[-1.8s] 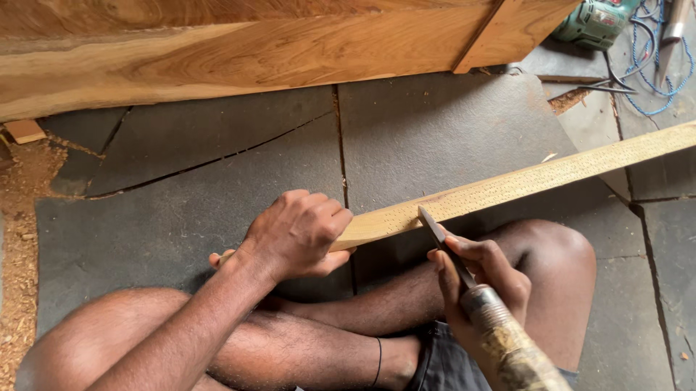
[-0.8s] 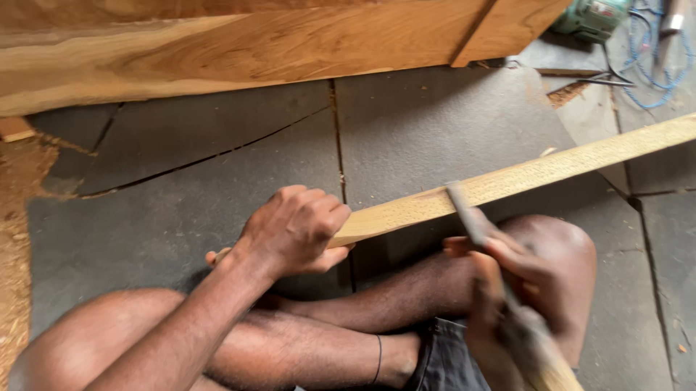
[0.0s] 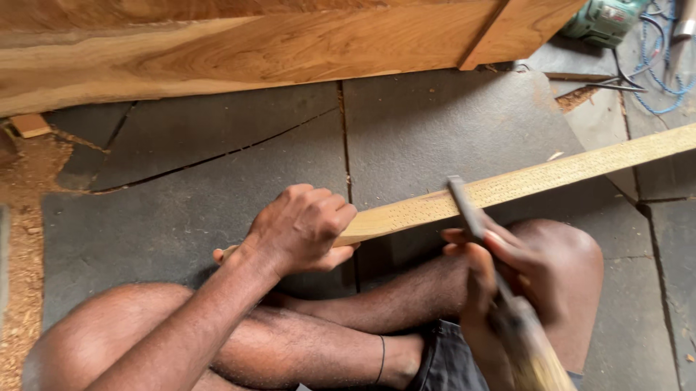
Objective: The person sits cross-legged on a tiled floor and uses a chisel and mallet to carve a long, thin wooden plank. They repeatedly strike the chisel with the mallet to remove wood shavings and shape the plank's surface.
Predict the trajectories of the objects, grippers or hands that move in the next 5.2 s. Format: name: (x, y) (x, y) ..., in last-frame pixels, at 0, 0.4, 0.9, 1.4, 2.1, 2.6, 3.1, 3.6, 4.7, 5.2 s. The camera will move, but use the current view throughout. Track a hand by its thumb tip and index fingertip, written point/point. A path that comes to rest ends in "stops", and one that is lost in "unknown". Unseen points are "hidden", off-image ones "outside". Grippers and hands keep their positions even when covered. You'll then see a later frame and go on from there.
long pale wooden plank: (495, 190) (499, 192) (517, 228) (578, 340) (486, 210) (492, 199) (485, 194) (485, 196) (491, 196) (489, 191)
wooden-handled chisel: (511, 315) (523, 336) (518, 334) (512, 329) (505, 323) (487, 309) (507, 296) (475, 304) (507, 313) (505, 314)
left hand: (349, 244)/(332, 228) (347, 246)/(332, 228) (363, 274)/(355, 242) (577, 317)/(552, 308) (353, 194)/(331, 213) (352, 255)/(369, 217) (352, 250)/(349, 241) (354, 253)/(353, 241) (353, 251)/(354, 236) (353, 250)/(355, 235)
right hand: (468, 245)/(469, 235) (491, 262)/(496, 249) (499, 296)/(502, 289) (561, 295)/(566, 293) (485, 285)/(507, 287) (449, 260)/(461, 260) (440, 263)/(452, 267) (441, 255)/(453, 258) (469, 258)/(480, 259) (461, 259)/(473, 252)

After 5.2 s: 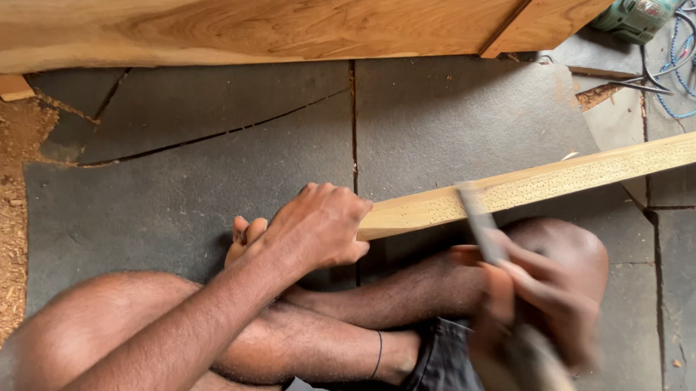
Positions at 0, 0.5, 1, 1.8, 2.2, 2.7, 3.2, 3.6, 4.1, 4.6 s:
wooden-handled chisel: (522, 331) (476, 320) (498, 314) (501, 308) (497, 294) (521, 334) (484, 303) (507, 317) (488, 309) (528, 328)
right hand: (476, 269)/(489, 261) (447, 263)/(461, 269) (463, 265)/(474, 264) (465, 253)/(476, 256) (465, 255)/(476, 256) (466, 265)/(480, 262) (448, 249)/(462, 247) (467, 266)/(477, 260) (450, 254)/(463, 251) (501, 270)/(515, 268)

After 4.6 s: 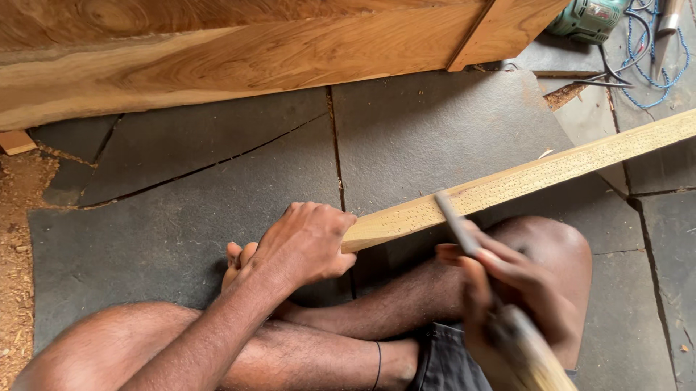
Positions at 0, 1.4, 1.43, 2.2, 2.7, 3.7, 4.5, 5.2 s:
long pale wooden plank: (486, 192) (489, 197) (489, 196) (489, 197) (485, 193) (487, 197) (490, 201) (476, 202)
wooden-handled chisel: (505, 318) (471, 309) (471, 309) (461, 289) (516, 313) (525, 336) (505, 336) (474, 320)
left hand: (341, 256)/(345, 238) (343, 258)/(344, 238) (344, 258)/(345, 238) (342, 257)/(343, 239) (340, 254)/(342, 239) (405, 251)/(421, 208) (303, 288)/(327, 234) (318, 272)/(336, 242)
right hand: (476, 266)/(489, 263) (447, 265)/(458, 261) (433, 261)/(446, 263) (430, 244)/(444, 242) (488, 252)/(501, 250) (511, 289)/(518, 290) (472, 283)/(480, 277) (453, 274)/(464, 276)

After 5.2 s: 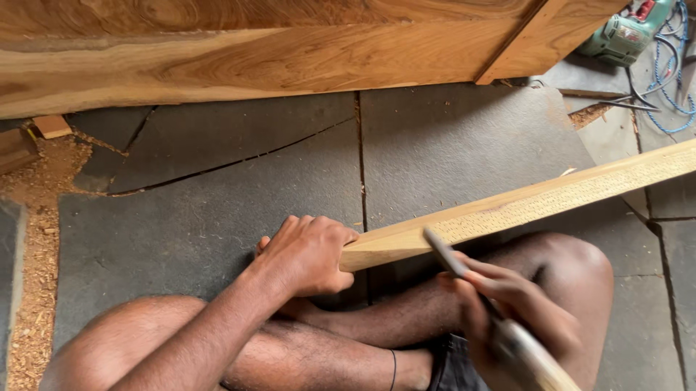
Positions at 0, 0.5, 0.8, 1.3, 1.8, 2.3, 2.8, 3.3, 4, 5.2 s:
wooden-handled chisel: (505, 331) (524, 345) (491, 320) (522, 338) (503, 323) (481, 321) (488, 320) (521, 355) (501, 332) (523, 346)
right hand: (485, 283)/(495, 285) (482, 282)/(492, 286) (453, 272)/(463, 273) (477, 280)/(488, 282) (459, 275)/(471, 275) (451, 269)/(461, 266) (452, 273)/(464, 268) (481, 284)/(490, 282) (468, 280)/(478, 280) (477, 279)/(486, 278)

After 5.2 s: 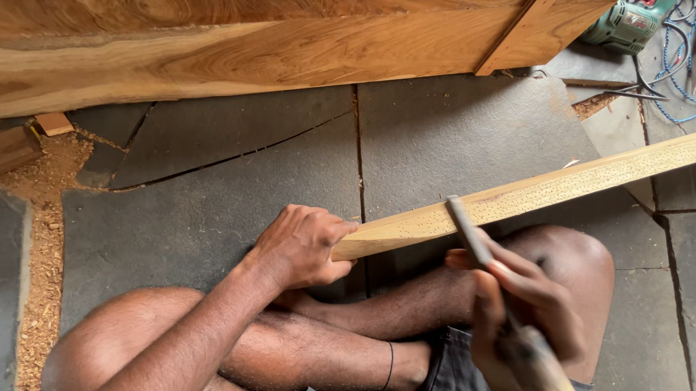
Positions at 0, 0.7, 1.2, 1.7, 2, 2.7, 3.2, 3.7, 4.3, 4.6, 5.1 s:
wooden-handled chisel: (518, 337) (487, 307) (514, 328) (493, 319) (534, 350) (502, 322) (514, 331) (485, 324) (532, 342) (512, 330) (507, 323)
right hand: (472, 271)/(481, 270) (453, 256)/(465, 257) (469, 263)/(483, 258) (452, 260)/(460, 256) (484, 277)/(493, 270) (467, 267)/(476, 264) (473, 278)/(487, 272) (452, 273)/(462, 273) (485, 272)/(494, 272) (470, 268)/(480, 267) (469, 263)/(479, 260)

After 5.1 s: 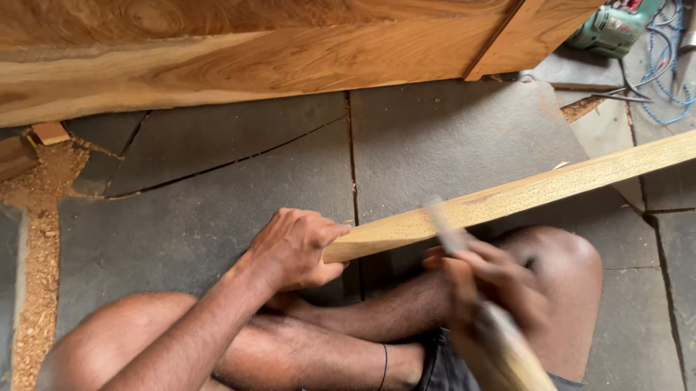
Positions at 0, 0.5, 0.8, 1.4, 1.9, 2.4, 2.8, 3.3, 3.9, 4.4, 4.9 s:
wooden-handled chisel: (492, 319) (477, 311) (475, 315) (506, 346) (473, 316) (501, 320) (491, 321) (525, 332) (495, 304) (504, 321) (504, 304)
right hand: (455, 262)/(464, 258) (447, 258)/(455, 260) (452, 264)/(462, 265) (464, 284)/(478, 275) (442, 266)/(450, 265) (466, 268)/(472, 267) (461, 270)/(467, 268) (478, 266)/(489, 263) (458, 255)/(469, 256) (459, 257)/(470, 257) (483, 254)/(492, 253)

